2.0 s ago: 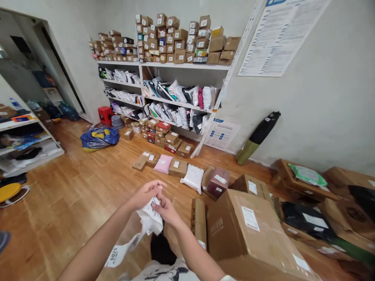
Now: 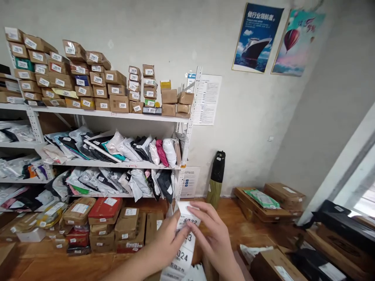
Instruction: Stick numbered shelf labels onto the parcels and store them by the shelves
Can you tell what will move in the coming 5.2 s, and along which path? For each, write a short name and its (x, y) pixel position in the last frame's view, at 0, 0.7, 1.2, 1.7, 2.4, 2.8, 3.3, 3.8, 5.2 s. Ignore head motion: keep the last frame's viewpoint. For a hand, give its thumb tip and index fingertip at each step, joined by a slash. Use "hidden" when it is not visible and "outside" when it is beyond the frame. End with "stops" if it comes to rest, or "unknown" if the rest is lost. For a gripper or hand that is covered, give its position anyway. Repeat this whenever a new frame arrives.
long white strip of numbered labels: (183, 251) (172, 175) (152, 136) (158, 133) (167, 126) (171, 117) (165, 125) (163, 124) (167, 129)
white label 6022: (189, 221) (179, 163) (156, 125) (170, 110) hidden hidden hidden hidden (170, 110)
white label 6023: (187, 237) (177, 170) (156, 130) (165, 121) (170, 110) (167, 98) stops
white label 6024: (182, 257) (171, 172) (154, 133) (163, 124) (169, 115) (169, 104) (168, 107) (168, 106) (167, 86)
white label 6025: (155, 243) (169, 181) (152, 135) (160, 127) (168, 119) (169, 109) (166, 113) (165, 111) (171, 117)
white label 6026: (148, 240) (149, 162) (149, 141) (158, 133) (167, 127) (171, 118) (166, 121) (164, 121) (169, 126)
white label 6027: hidden hidden hidden (155, 138) (166, 131) (166, 130) (165, 128) (162, 128) (166, 132)
left hand: (188, 225)/(190, 215) (177, 161)/(173, 163) (157, 124)/(157, 124) (163, 120)/(161, 123) (168, 110)/(166, 113) (168, 107)/(168, 108) (165, 110)/(166, 112) (164, 107)/(164, 110) (170, 119)/(170, 122)
right hand: (192, 224)/(188, 209) (183, 162)/(181, 160) (158, 122)/(157, 123) (169, 109)/(170, 109) (168, 110)/(169, 110) (169, 97)/(169, 98) (168, 99)/(168, 98) (167, 106)/(167, 106) (172, 117)/(174, 117)

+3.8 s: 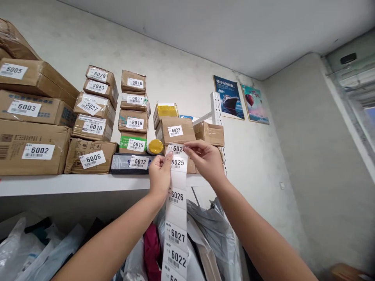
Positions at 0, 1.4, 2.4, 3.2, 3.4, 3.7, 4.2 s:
long white strip of numbered labels: (176, 215) (192, 232) (212, 243) (194, 226) (196, 228) (208, 231) (210, 236)
white label 6024: (177, 149) (169, 110) stops
white label 6025: (178, 164) (192, 182) (210, 168) stops
white label 6026: (176, 197) (193, 215) (211, 222) (195, 198) (195, 196) (205, 195) (205, 194)
white label 6027: (176, 236) (193, 253) (215, 260) (195, 229) (196, 228) (208, 228) (208, 225)
left hand: (173, 152)/(171, 162) (191, 186)/(189, 195) (206, 209)/(200, 218) (192, 184)/(192, 189) (195, 178)/(193, 182) (205, 183)/(202, 181) (202, 188)/(202, 190)
right hand: (184, 149)/(183, 148) (198, 180)/(201, 179) (213, 170)/(212, 164) (201, 181)/(203, 181) (200, 180)/(202, 178) (207, 176)/(208, 177) (201, 195)/(211, 178)

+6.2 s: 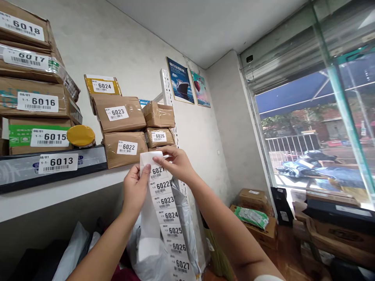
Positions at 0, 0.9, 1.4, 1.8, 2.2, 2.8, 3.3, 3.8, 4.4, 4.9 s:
long white strip of numbered labels: (170, 216) (184, 210) (180, 222) (174, 220) (163, 211) (168, 222) (150, 229) (116, 252) (118, 262) (119, 263)
white label 6024: (103, 87) (103, 87) (103, 87) (103, 87) (103, 87) (103, 87) (103, 87) (107, 82) (86, 83) (86, 83)
white label 6027: (157, 171) (170, 168) (165, 175) (162, 173) (151, 160) (166, 117) stops
small yellow-ended box: (103, 87) (103, 87) (103, 87) (103, 87) (103, 87) (103, 87) (103, 87) (104, 82) (85, 84) (85, 84)
left hand: (150, 165)/(150, 167) (155, 165)/(156, 163) (160, 173)/(164, 165) (157, 170)/(165, 170) (156, 165)/(156, 168) (155, 187)/(156, 192) (137, 204)/(130, 221) (97, 233)/(101, 237) (101, 240)/(103, 248) (102, 238)/(106, 244)
right hand: (155, 154)/(155, 151) (171, 159)/(181, 156) (167, 173)/(169, 164) (167, 169)/(170, 168) (157, 153)/(158, 154) (167, 117)/(171, 108) (107, 88)/(128, 77) (99, 89)/(122, 76) (97, 103)/(125, 81) (94, 102)/(124, 83)

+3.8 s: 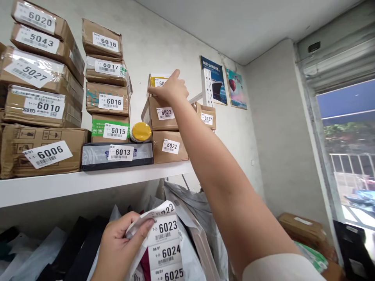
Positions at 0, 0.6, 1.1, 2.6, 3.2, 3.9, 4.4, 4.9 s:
long white strip of numbered labels: (165, 244) (170, 254) (171, 255) (166, 268) (146, 272) outside outside outside
small yellow-ended box: (160, 82) (163, 83) (163, 83) (163, 83) (160, 85) (162, 94) hidden hidden
left hand: (149, 220)/(149, 225) (154, 228)/(152, 235) (155, 227)/(155, 233) (151, 233)/(151, 236) (130, 238)/(128, 239) outside (131, 272)/(133, 253) (195, 234)/(200, 224)
right hand: (150, 89)/(170, 76) (149, 102)/(175, 80) (147, 100)/(174, 82) (145, 110)/(177, 93) (149, 89)/(168, 78) outside outside outside

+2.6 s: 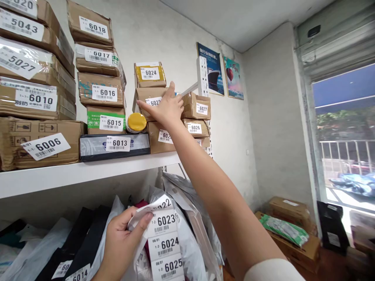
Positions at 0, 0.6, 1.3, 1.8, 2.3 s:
long white strip of numbered labels: (164, 240) (147, 245) outside outside outside
small yellow-ended box: (150, 75) (153, 74) (156, 85) hidden hidden
left hand: (151, 213)/(151, 216) (132, 219)/(130, 220) (149, 280)/outside (134, 249)/(135, 234) (191, 215)/(196, 206)
right hand: (139, 101)/(172, 83) (143, 79)/(162, 67) (155, 272)/(154, 269) outside outside

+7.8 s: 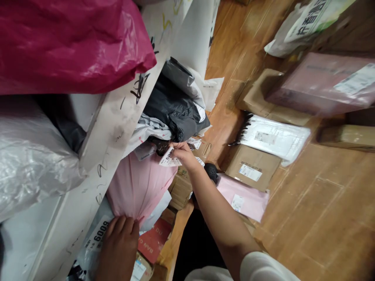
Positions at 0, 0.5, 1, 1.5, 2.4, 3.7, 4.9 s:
long white strip of numbered labels: (170, 159) (169, 154) (156, 206) (166, 245) (153, 246) (158, 196) (142, 207)
left hand: (127, 233)/(139, 225) (131, 229)/(143, 223) (137, 238)/(139, 232) (125, 247)/(130, 230) (126, 220)/(133, 212) (139, 176)/(140, 175) unknown
right hand: (170, 155)/(172, 157) (162, 157)/(162, 157) (155, 199)/(153, 198) (157, 242)/(162, 233) (137, 240)/(148, 229) (147, 181)/(160, 189) (123, 183)/(135, 185)

